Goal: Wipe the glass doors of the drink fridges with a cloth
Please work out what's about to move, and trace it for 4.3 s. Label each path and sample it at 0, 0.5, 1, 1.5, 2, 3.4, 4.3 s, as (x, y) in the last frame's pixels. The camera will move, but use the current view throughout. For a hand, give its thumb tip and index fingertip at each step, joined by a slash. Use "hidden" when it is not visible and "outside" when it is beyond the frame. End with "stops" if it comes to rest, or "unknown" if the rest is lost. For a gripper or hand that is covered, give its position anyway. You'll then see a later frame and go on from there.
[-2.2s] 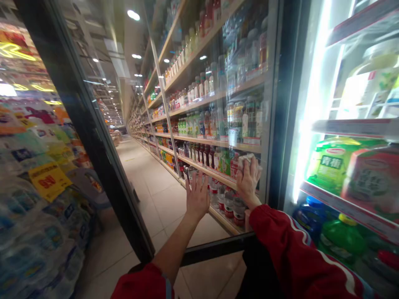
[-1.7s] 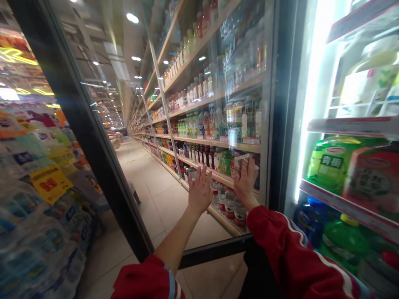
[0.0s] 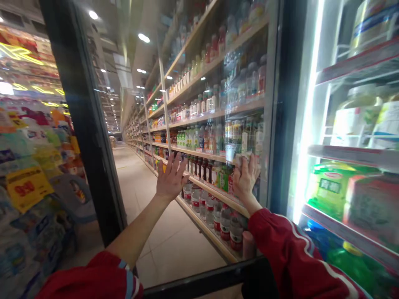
grey-white cleaning cloth: (246, 164) (239, 152) (216, 145) (240, 141) (231, 146) (252, 140) (251, 142)
left hand: (188, 175)/(189, 160) (169, 165)/(165, 148) (169, 167)/(166, 150) (169, 166)/(165, 150) (184, 159)/(183, 144) (209, 155)/(212, 139) (209, 157)/(211, 143)
right hand: (236, 167)/(241, 156) (230, 157)/(235, 144) (208, 155)/(209, 142) (233, 148)/(234, 138) (226, 154)/(223, 144) (246, 147)/(246, 135) (243, 149)/(244, 137)

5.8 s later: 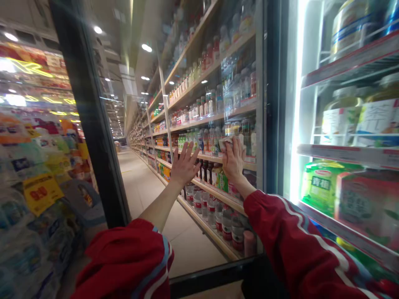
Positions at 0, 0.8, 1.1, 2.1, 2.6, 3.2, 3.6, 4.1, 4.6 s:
grey-white cleaning cloth: (231, 145) (216, 163) (224, 156) (204, 159) (189, 157) (175, 159) (157, 160) (145, 160) (146, 152)
left hand: (199, 163)/(199, 149) (199, 163)/(199, 149) (199, 163)/(200, 149) (209, 169)/(214, 157) (198, 166)/(198, 153) (183, 169)/(184, 155) (169, 169)/(165, 155) (158, 166)/(151, 154) (158, 159)/(151, 146)
right hand: (224, 153)/(224, 143) (211, 167)/(208, 158) (216, 164)/(216, 154) (212, 166)/(219, 149) (205, 166)/(206, 153) (203, 171)/(205, 157) (204, 173)/(205, 160) stops

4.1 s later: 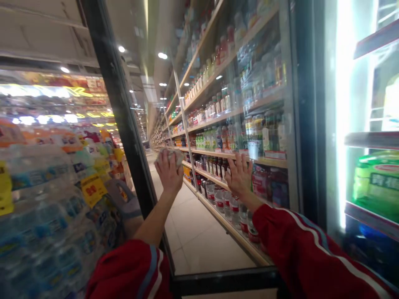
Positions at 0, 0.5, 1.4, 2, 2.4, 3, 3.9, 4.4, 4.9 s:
grey-white cleaning cloth: (170, 159) (170, 152) (199, 153) (194, 145) (210, 157) (200, 151) (221, 155) (217, 155) (238, 147)
left hand: (181, 165)/(175, 153) (182, 158)/(174, 146) (208, 160)/(208, 148) (205, 153)/(202, 139) (216, 166)/(220, 154) (209, 160)/(210, 147) (228, 165)/(229, 150) (203, 162)/(200, 146) (203, 160)/(203, 147)
right hand: (227, 171)/(228, 157) (227, 171)/(228, 158) (228, 171)/(228, 158) (237, 158)/(236, 144) (237, 158)/(237, 144) (237, 159)/(237, 144) (239, 157)/(238, 144) (212, 162)/(212, 148) (233, 150)/(231, 138)

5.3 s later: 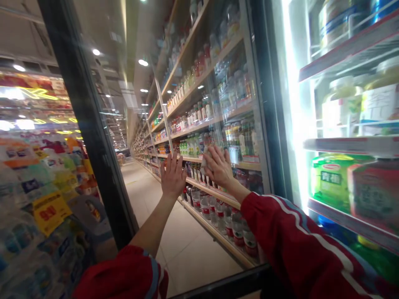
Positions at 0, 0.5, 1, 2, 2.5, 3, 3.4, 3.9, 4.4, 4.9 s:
grey-white cleaning cloth: (213, 161) (215, 161) (236, 153) (254, 147) (250, 152) (230, 160) (215, 171) (211, 171) (200, 166) (187, 163)
left hand: (184, 169)/(182, 156) (195, 172)/(198, 159) (202, 171)/(203, 157) (203, 172)/(203, 159) (203, 173)/(203, 160) (201, 178)/(201, 165) (196, 183)/(196, 172) (184, 185)/(181, 172) (169, 196)/(166, 182) (158, 201)/(156, 188)
right hand: (206, 167)/(203, 155) (206, 168)/(206, 157) (229, 159)/(229, 147) (247, 150)/(251, 139) (242, 155)/(246, 143) (224, 166)/(223, 154) (210, 176)/(207, 164) (206, 177)/(203, 167) (192, 174)/(191, 163) (180, 170)/(177, 159)

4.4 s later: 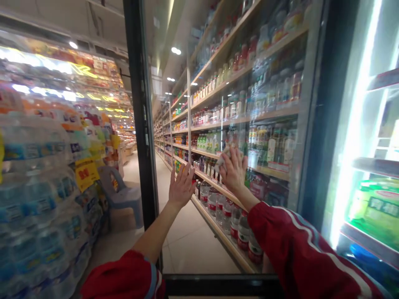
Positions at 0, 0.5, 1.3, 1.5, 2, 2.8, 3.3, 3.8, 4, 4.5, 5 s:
grey-white cleaning cloth: (229, 160) (217, 154) (210, 166) (212, 167) (184, 167) (194, 184) (185, 187) (190, 185) (196, 184) (198, 174) (193, 168)
left hand: (195, 182)/(195, 168) (183, 185)/(184, 172) (208, 176)/(209, 160) (218, 176)/(214, 161) (187, 175)/(186, 161) (198, 192)/(199, 179) (190, 194)/(188, 181) (198, 192)/(193, 178) (210, 193)/(205, 178) (202, 180)/(203, 170) (200, 174)/(195, 163)
right hand: (220, 166)/(221, 155) (209, 160)/(208, 149) (208, 181)/(209, 163) (230, 174)/(232, 161) (230, 177)/(230, 164) (231, 178)/(231, 166) stops

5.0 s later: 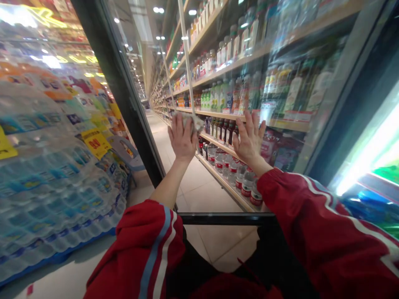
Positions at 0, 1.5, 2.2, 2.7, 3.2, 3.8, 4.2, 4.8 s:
grey-white cleaning cloth: (188, 125) (205, 140) (227, 130) (246, 132) (263, 133) (305, 139) (283, 145) (261, 149)
left hand: (197, 132)/(190, 119) (195, 151)/(190, 134) (197, 148)/(194, 134) (209, 147)/(210, 132) (228, 144)/(232, 129) (237, 142)/(243, 127) (238, 142)/(243, 128) (235, 143)/(240, 130)
right hand: (234, 136)/(235, 117) (202, 151)/(200, 136) (216, 143)/(214, 129) (233, 142)/(234, 129) (252, 142)/(255, 128) (288, 141)/(305, 127) (269, 152)/(276, 138) (251, 157)/(250, 145)

